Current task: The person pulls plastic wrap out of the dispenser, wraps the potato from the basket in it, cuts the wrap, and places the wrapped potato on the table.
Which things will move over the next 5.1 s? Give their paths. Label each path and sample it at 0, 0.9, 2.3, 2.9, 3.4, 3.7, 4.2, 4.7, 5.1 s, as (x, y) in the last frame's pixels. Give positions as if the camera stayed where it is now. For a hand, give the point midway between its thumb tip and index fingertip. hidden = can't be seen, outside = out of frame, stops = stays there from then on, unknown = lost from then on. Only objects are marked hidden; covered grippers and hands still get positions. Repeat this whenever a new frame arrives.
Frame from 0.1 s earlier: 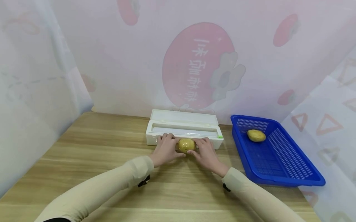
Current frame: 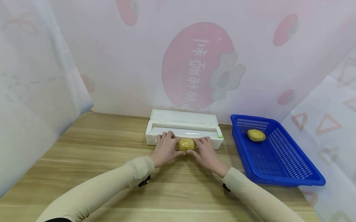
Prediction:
clear plastic wrap sheet: (186, 142) (192, 148) (166, 146) stops
green slide cutter: (220, 137) (220, 137) (219, 137) (219, 137) (217, 137) (216, 136) (214, 136) (212, 136) (202, 136)
left hand: (177, 146) (175, 150) (210, 135) (212, 137) (209, 136) (209, 137) (206, 137) (203, 137) (194, 136)
right hand: (182, 145) (208, 135) stops

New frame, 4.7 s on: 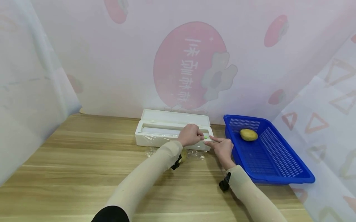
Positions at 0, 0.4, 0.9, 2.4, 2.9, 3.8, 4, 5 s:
clear plastic wrap sheet: (158, 147) (158, 147) (158, 147) (158, 147) (158, 147) (174, 148) (174, 149) (175, 154)
green slide cutter: (205, 137) (196, 137) (177, 135) (142, 133) (138, 131) hidden hidden (138, 132)
left hand: (197, 137) (187, 137) (169, 136) (135, 133) (131, 133) (139, 139) (139, 140) (139, 149)
right hand: (200, 138) (201, 138) (200, 138) (200, 138) (200, 138) (200, 143) (199, 144) (197, 156)

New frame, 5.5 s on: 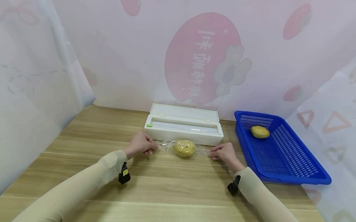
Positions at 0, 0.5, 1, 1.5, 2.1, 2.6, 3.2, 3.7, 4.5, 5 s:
yellow potato: (184, 148) (184, 148) (184, 148) (185, 151) (186, 152) (186, 152) (185, 153) (185, 153) (185, 155) (186, 157)
clear plastic wrap sheet: (184, 148) (184, 148) (187, 149) (190, 154) (187, 160) (186, 159) (185, 160) (186, 160) (186, 153) (186, 154)
left hand: (151, 148) (150, 145) (163, 136) (176, 143) (181, 151) (181, 151) (168, 147) (167, 151) (180, 157) (180, 155)
right hand: (203, 152) (205, 149) (201, 138) (186, 145) (180, 151) (180, 152) (187, 161) (182, 171) (183, 152) (182, 153)

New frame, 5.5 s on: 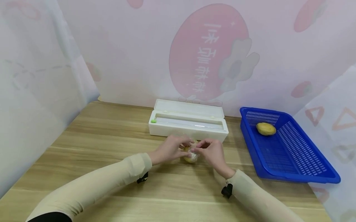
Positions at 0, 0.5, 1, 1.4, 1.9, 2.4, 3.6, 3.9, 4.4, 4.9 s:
left hand: (186, 148) (185, 151) (184, 151) (185, 149) (185, 152) (185, 150) (181, 147) (181, 164) (182, 159) (183, 155)

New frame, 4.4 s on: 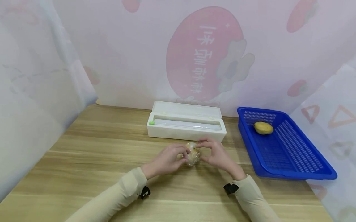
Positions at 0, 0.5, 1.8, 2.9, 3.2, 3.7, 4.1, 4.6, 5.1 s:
left hand: (181, 160) (182, 156) (188, 151) (186, 149) (185, 149) (184, 148) (185, 146) (184, 146) (177, 152)

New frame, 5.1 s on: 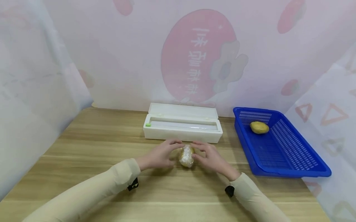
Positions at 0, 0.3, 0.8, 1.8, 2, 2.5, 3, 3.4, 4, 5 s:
yellow potato: (186, 157) (190, 158) (190, 152) (189, 161) (189, 161) (189, 162) (188, 161) (189, 161) (189, 160) (177, 157)
clear plastic wrap sheet: (187, 157) (190, 158) (190, 152) (189, 161) (189, 161) (189, 162) (188, 161) (189, 161) (189, 160) (177, 157)
left hand: (174, 153) (179, 156) (181, 150) (182, 156) (182, 158) (181, 163) (180, 162) (181, 160) (183, 161) (170, 156)
right hand: (184, 149) (185, 159) (183, 152) (183, 152) (183, 157) (183, 160) (183, 161) (184, 160) (184, 161) (187, 150)

